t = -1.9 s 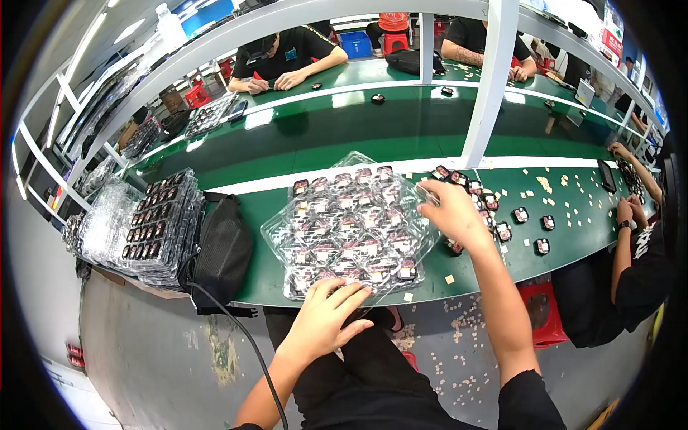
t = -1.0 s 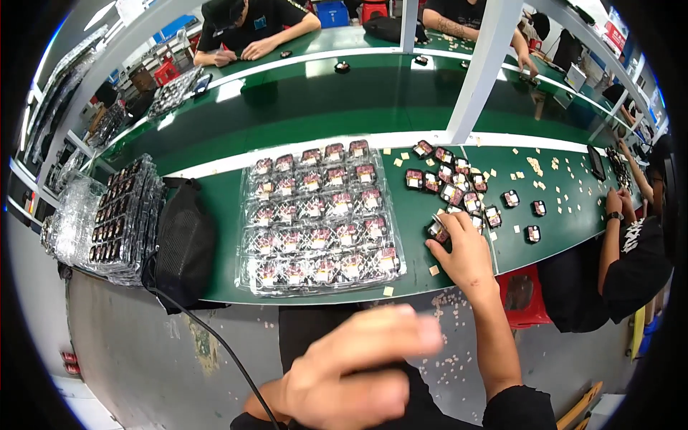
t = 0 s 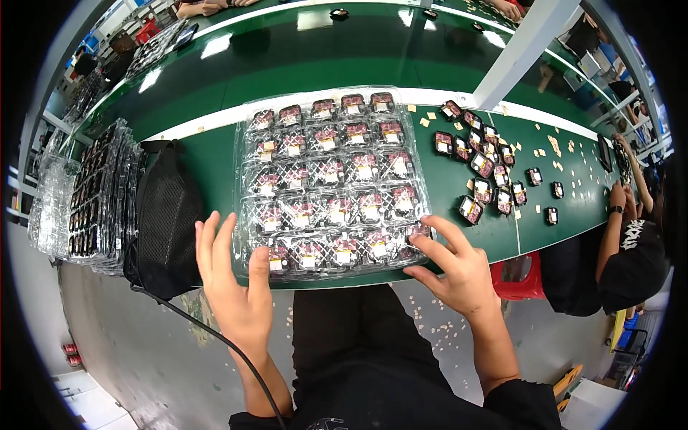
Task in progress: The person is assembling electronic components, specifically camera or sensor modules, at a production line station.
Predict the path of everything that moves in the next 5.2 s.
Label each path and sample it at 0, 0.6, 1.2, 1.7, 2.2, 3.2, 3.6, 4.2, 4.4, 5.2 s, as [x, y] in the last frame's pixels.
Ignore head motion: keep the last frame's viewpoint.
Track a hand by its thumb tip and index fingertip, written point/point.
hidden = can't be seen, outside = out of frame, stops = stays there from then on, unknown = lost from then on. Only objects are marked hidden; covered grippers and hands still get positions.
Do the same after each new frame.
metal tweezers: hidden hidden [490, 241] [417, 305] [386, 285] [382, 284] [407, 268] [468, 219] [470, 221] [422, 302]
small black electronic module: hidden hidden [473, 231] [389, 308] [357, 296] [362, 298] [322, 305] [269, 267] stops
small black electronic module: [469, 210] [469, 210] [469, 210] [469, 210] [469, 210] [469, 210] [469, 210] [464, 219] [465, 220] [389, 307]
left hand: [261, 248]/[230, 219] [284, 259]/[243, 228] [394, 331]/[377, 292] [373, 336]/[375, 271] [336, 321]/[343, 259] [346, 318]/[347, 265] [332, 334]/[305, 282] [291, 274]/[268, 275] [295, 275]/[280, 272] [400, 334]/[376, 287]
right hand: [409, 269]/[416, 240] [462, 221]/[475, 198] [453, 247]/[478, 210] [377, 336]/[408, 281] [398, 288]/[403, 281] [392, 288]/[397, 281] [416, 270]/[418, 260] [458, 228]/[472, 215] [457, 229]/[472, 217] [380, 337]/[397, 295]

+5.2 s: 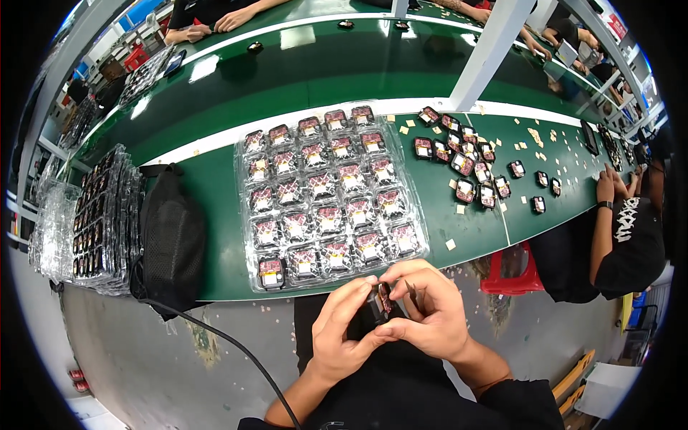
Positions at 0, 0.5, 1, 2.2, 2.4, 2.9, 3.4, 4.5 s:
metal tweezers: [413, 296] [390, 295] [368, 293] [375, 294] [375, 294] [368, 298] hidden [408, 331]
small black electronic module: [382, 303] [355, 310] [352, 306] [354, 306] [355, 306] [355, 305] [301, 278] [302, 265]
small black electronic module: [464, 191] [464, 191] [464, 191] [464, 191] [464, 191] [464, 191] [463, 191] [372, 308]
left hand: [396, 329]/[368, 285] [368, 331]/[338, 288] [356, 326]/[337, 285] [361, 322]/[342, 283] [361, 323]/[341, 285] [363, 321]/[339, 285] [314, 292]/[303, 282] [366, 327]/[356, 277]
right hand: [377, 332]/[389, 290] [370, 339]/[365, 312] [391, 303]/[385, 286] [386, 298]/[389, 291] [385, 300]/[387, 292] [379, 302]/[382, 295] [459, 210]/[470, 193] [380, 335]/[392, 301]

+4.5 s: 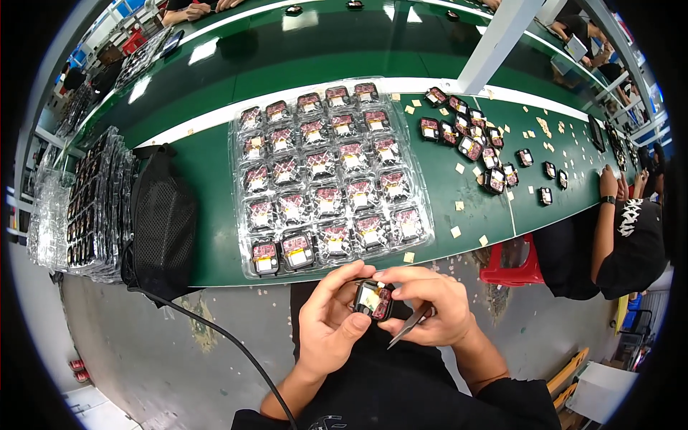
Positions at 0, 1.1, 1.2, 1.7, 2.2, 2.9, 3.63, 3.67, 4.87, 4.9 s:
metal tweezers: [410, 324] [376, 285] [375, 285] [375, 285] [376, 280] hidden hidden hidden [381, 281] [380, 279]
small black electronic module: [372, 300] [354, 297] [355, 297] [352, 295] [361, 290] [342, 256] [333, 242] stops
small black electronic module: [493, 181] [493, 181] [493, 181] [493, 181] [493, 181] [494, 188] [490, 200] [492, 202] [374, 287] [372, 287]
left hand: [365, 319]/[355, 264] [354, 320]/[345, 268] [358, 320]/[346, 268] [353, 315]/[343, 266] [369, 316]/[350, 266] [349, 270]/[335, 255] [350, 265]/[342, 245] [353, 265]/[344, 245] [365, 316]/[347, 259] [363, 314]/[346, 257]
right hand: [379, 327]/[393, 291] [383, 289]/[389, 280] [382, 289]/[387, 280] [380, 289]/[387, 279] [385, 282]/[392, 275] [471, 199]/[486, 195] [467, 204]/[481, 198] [474, 204]/[488, 198] [393, 289]/[388, 268] [394, 285]/[387, 268]

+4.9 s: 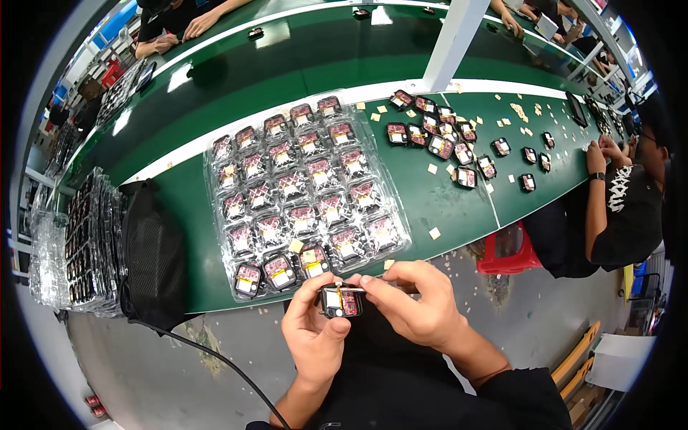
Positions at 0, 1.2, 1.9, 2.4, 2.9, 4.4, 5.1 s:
metal tweezers: [360, 289] [361, 290] [360, 290] [363, 293] [364, 293] [468, 211] [408, 282]
small black electronic module: [341, 301] [342, 301] [343, 300] [348, 305] [353, 304] [346, 249] [351, 244]
small black electronic module: [466, 177] [466, 177] [466, 177] [466, 177] [466, 177] [457, 194] [388, 286]
left hand: [342, 326]/[326, 271] [352, 320]/[334, 273] [349, 317]/[332, 271] [358, 322]/[337, 276] [364, 323]/[340, 278] [363, 265]/[354, 249] [380, 322]/[364, 262]
right hand: [376, 293]/[365, 278] [371, 294]/[369, 281] [372, 296]/[372, 281] [373, 300]/[373, 286] [377, 301]/[374, 289] [457, 207]/[468, 193] [395, 298]/[412, 268]

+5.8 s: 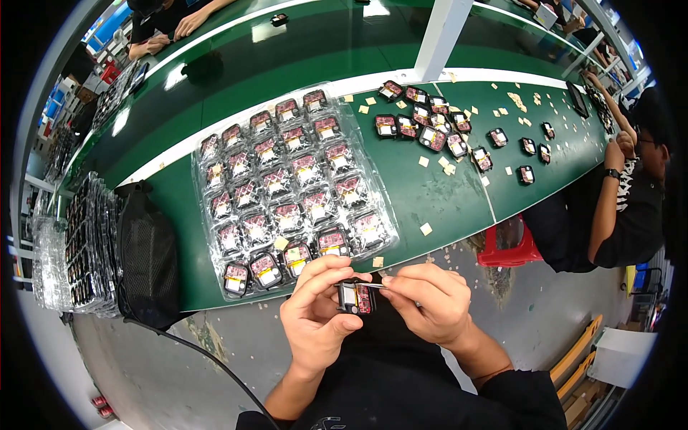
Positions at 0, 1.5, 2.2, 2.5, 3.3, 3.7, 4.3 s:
metal tweezers: [374, 285] [375, 281] [443, 198] [461, 173] [443, 313] [422, 309] [385, 282]
small black electronic module: [356, 298] [363, 291] [378, 262] [369, 229] [366, 235] stops
small black electronic module: [457, 146] [457, 146] [457, 146] [460, 155] [398, 286] [378, 296] [370, 294]
left hand: [362, 327]/[347, 266] [371, 316]/[351, 263] [397, 274]/[376, 256] [389, 250]/[379, 242] [360, 292]/[374, 249] [351, 300]/[374, 260] [373, 319]/[354, 268]
right hand: [384, 291]/[387, 280] [380, 286]/[386, 280] [460, 173]/[470, 160] [455, 175]/[465, 166] [396, 310]/[424, 277] [397, 298]/[408, 278] [402, 283]/[400, 279]

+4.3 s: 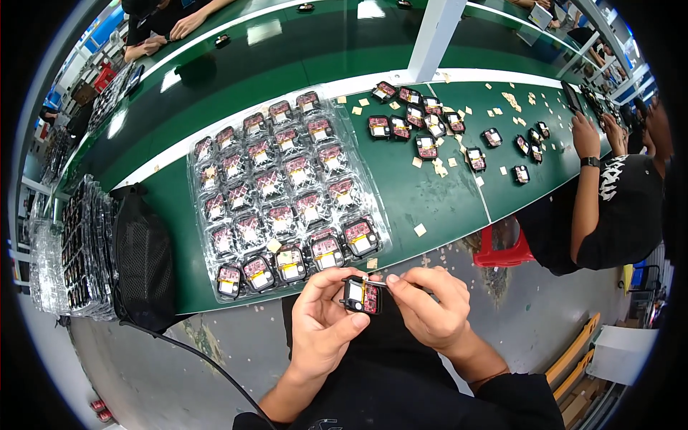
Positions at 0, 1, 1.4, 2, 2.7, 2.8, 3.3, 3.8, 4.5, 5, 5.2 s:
metal tweezers: [380, 284] [376, 284] [372, 285] [476, 178] [450, 237] [444, 249] [399, 322] [350, 288] [351, 288] [344, 289] [358, 291]
small black electronic module: [363, 296] [360, 297] [358, 298] [226, 275] [222, 239] [217, 242] stops
small black electronic module: [475, 159] [475, 159] [475, 159] [475, 161] [446, 192] [424, 213] [339, 311] [327, 304] [330, 303] [327, 303] [320, 311]
left hand: [367, 321]/[347, 270] [370, 319]/[346, 272] [369, 320]/[344, 276] [246, 287]/[204, 262] [233, 251]/[219, 233] [222, 251]/[205, 232] [348, 338]/[333, 280] [330, 329]/[319, 275] [343, 324]/[326, 274] [332, 322]/[321, 274] [337, 337]/[315, 289]
right hand: [397, 284]/[394, 280] [385, 291]/[388, 280] [380, 292]/[382, 283] [468, 176]/[481, 167] [448, 210]/[458, 198] [425, 235]/[441, 217] [352, 340]/[372, 292] [371, 294]/[364, 279] [362, 294]/[362, 281] [362, 294]/[354, 282] [363, 295]/[359, 279]

